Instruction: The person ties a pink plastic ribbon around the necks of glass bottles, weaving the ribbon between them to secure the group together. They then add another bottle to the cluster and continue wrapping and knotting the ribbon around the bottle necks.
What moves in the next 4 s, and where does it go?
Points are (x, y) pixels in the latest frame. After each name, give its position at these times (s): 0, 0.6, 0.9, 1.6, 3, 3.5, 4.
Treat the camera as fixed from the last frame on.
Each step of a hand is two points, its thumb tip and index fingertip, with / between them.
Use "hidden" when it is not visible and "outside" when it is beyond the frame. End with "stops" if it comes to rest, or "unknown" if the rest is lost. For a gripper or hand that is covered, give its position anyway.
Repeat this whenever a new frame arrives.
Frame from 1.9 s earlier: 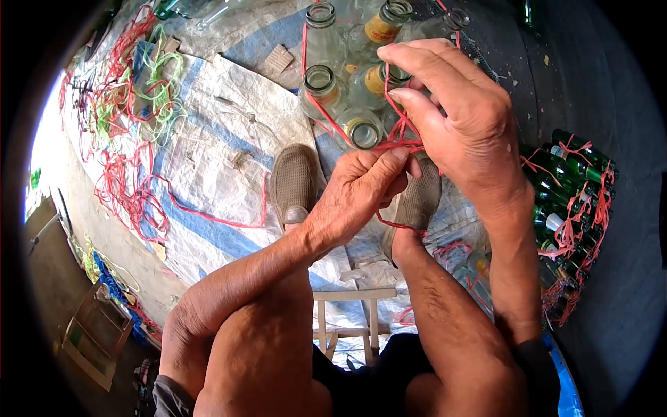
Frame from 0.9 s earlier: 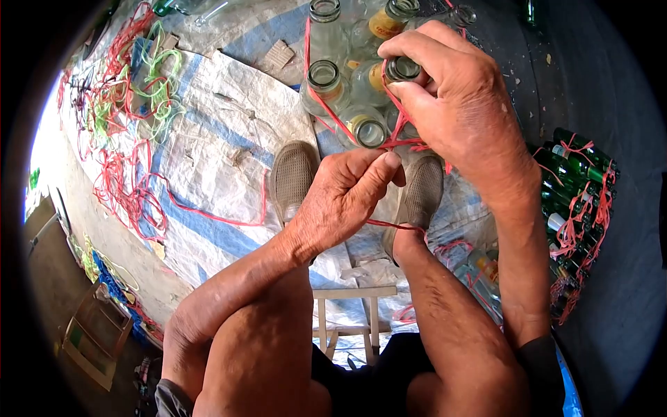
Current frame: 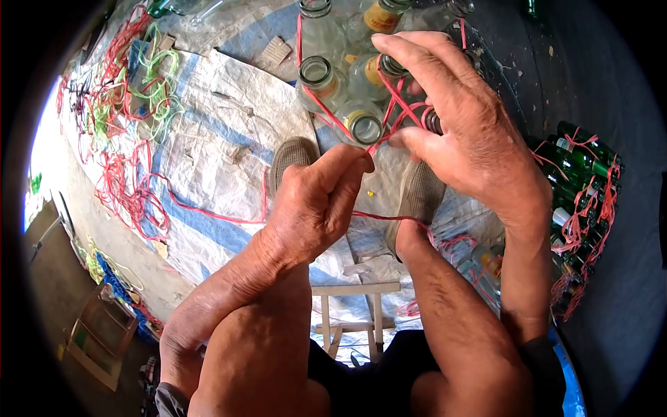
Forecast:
pink plastic ribbon: (377, 144) (378, 145) (394, 134) (370, 173) (342, 127) (341, 123) (341, 117)
left hand: (358, 169)/(366, 165) (354, 176)/(360, 170) (365, 167)/(365, 165) (351, 108)/(340, 112) (327, 133)/(327, 129) (334, 124)/(337, 126) (333, 115)/(335, 124)
right hand: (418, 121)/(382, 40) (416, 122)/(385, 45) (418, 121)/(388, 53) (409, 119)/(389, 56) (410, 123)/(383, 57) (408, 113)/(381, 46) (385, 104)/(353, 100)

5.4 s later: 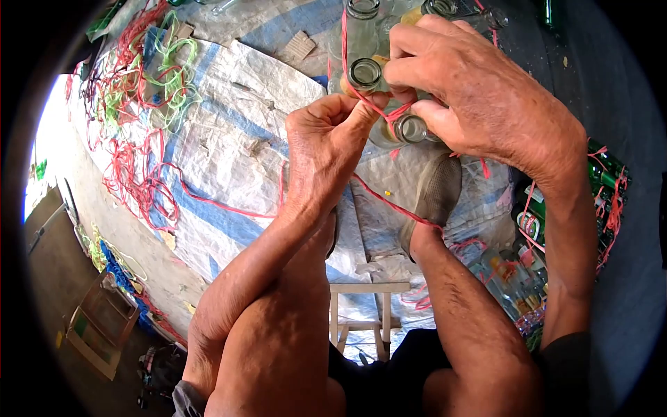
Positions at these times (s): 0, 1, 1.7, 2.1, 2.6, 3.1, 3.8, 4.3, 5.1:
pink plastic ribbon: (389, 117) (411, 102) (414, 100) (415, 99) (406, 99) (390, 109) (375, 103) (379, 100) (377, 98)
left hand: (378, 100)/(376, 107) (390, 109)/(389, 108) (390, 111)/(391, 111) (394, 113)/(398, 107) (393, 111)/(400, 113) (372, 115)/(372, 113) (354, 108)/(352, 107) (344, 108)/(346, 100) (375, 47)/(366, 41)
right hand: (424, 96)/(413, 82) (468, 79)/(479, 71) (484, 75)/(488, 68) (476, 58)/(485, 52) (459, 39)/(463, 44) (461, 42)/(458, 25) (412, 153)/(426, 114) (410, 152)/(428, 127) (414, 153)/(428, 115)

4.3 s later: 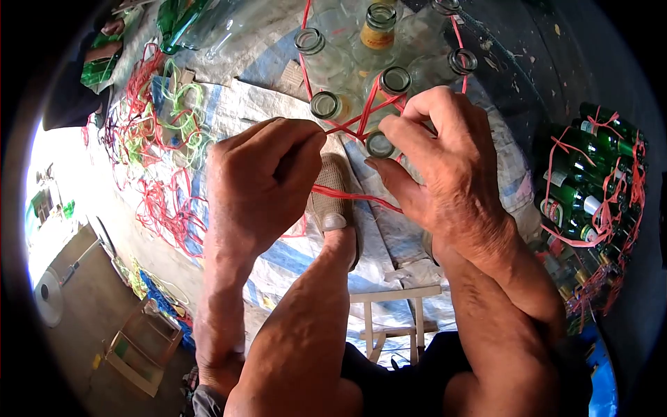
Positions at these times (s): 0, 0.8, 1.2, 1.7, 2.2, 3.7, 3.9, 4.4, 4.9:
pink plastic ribbon: (344, 126) (347, 122) (346, 122) (339, 120) (316, 96) (326, 91) (332, 88) (344, 87) (350, 87)
left hand: (314, 141)/(314, 134) (332, 77)/(325, 71) (314, 84)/(315, 79) (310, 92)/(310, 88) (304, 94)/(313, 96) (333, 78)/(335, 82) stops
right hand: (388, 165)/(394, 140) (394, 165)/(393, 128) (398, 166)/(395, 131) (389, 163)/(394, 133) (389, 78)/(361, 59) (357, 80)/(362, 73) (365, 85)/(380, 75) (392, 91)/(414, 93) (419, 83)/(430, 89)

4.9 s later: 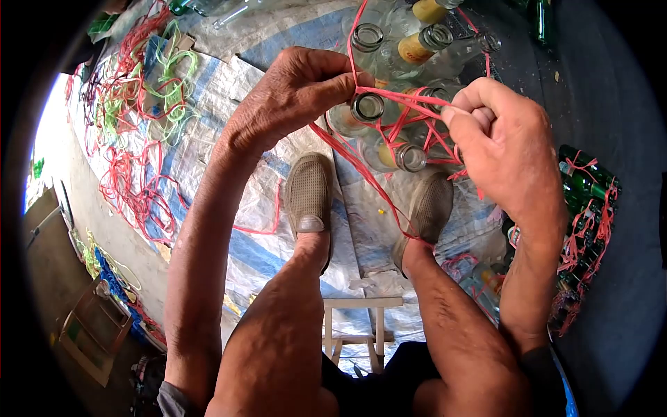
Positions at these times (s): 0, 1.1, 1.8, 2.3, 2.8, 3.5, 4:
pink plastic ribbon: (384, 94) (360, 84) (363, 82) (359, 76) (364, 87) (413, 208) (430, 243)
bundle of clear glass bottles: (413, 79) (413, 79) (413, 79) (418, 75) (422, 82) (443, 157) (454, 186)
left hand: (368, 82)/(365, 86) (338, 75)/(339, 73) (337, 63)/(361, 26) (336, 63)/(361, 28) (350, 71)/(368, 44) (398, 205)/(407, 171) (416, 241)/(426, 217)
right hand: (454, 109)/(462, 117) (456, 138)/(462, 128) (452, 164)/(472, 136) (455, 159)/(468, 140) (467, 163)/(485, 148) (510, 203)/(514, 180) (517, 219)/(519, 196)

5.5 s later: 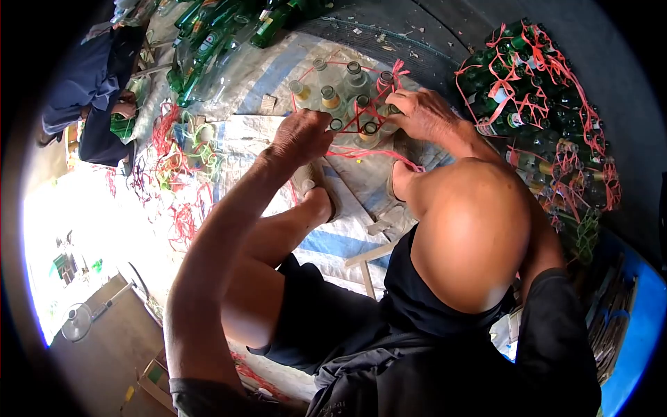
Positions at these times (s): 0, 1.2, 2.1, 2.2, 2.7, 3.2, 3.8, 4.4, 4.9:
pink plastic ribbon: (349, 152) (374, 165) (355, 167) (354, 168) (359, 167) (372, 162) (372, 166) (345, 155) (339, 151)
bundle of clear glass bottles: (347, 101) (340, 119) (346, 113) (345, 114) (338, 118) (342, 112) (338, 120) (329, 131) (318, 130)
left hand: (331, 132)/(323, 129) (353, 149)/(349, 149) (345, 124)/(342, 123) (343, 124)/(341, 123) (340, 135)/(338, 132) (340, 142)/(342, 143) (340, 149)/(342, 149) (344, 159)/(343, 156) (341, 153)/(344, 153)
right hand: (390, 118)/(392, 104) (380, 131)/(362, 107) (379, 130)/(362, 110) (378, 130)/(362, 110) (374, 130)/(361, 108) (370, 129)/(367, 109) (368, 131)/(360, 107) (366, 134)/(349, 114) (351, 133)/(335, 143)

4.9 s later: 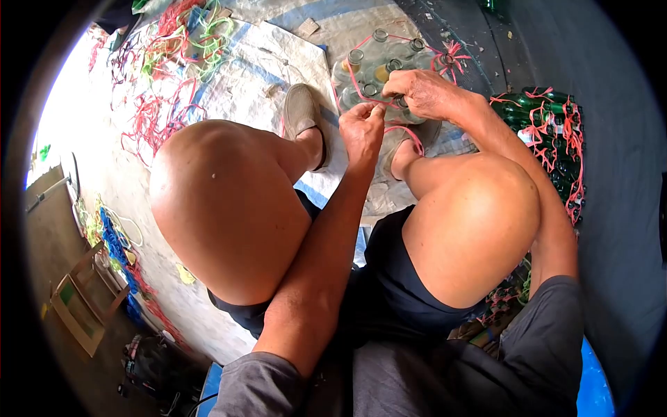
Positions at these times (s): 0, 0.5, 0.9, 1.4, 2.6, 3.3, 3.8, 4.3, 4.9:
pink plastic ribbon: (384, 103) (378, 102) (376, 98) (385, 95) (392, 86) (389, 90) (387, 93) (380, 100) (377, 102)
left hand: (381, 106)/(382, 108) (378, 101)/(375, 109) (379, 98)/(374, 108) (385, 97)/(384, 107) (384, 97)/(388, 105) (384, 99)/(390, 110) (380, 105)/(383, 111) (375, 111)/(376, 117) (373, 110)/(370, 115)
right hand: (411, 93)/(388, 94) (402, 101)/(383, 101) (405, 93)/(389, 92) (413, 82)/(407, 77) (411, 52)/(412, 47) (391, 48)/(391, 45) (399, 57)/(391, 58) (403, 73)/(397, 52) (394, 97)/(400, 59)

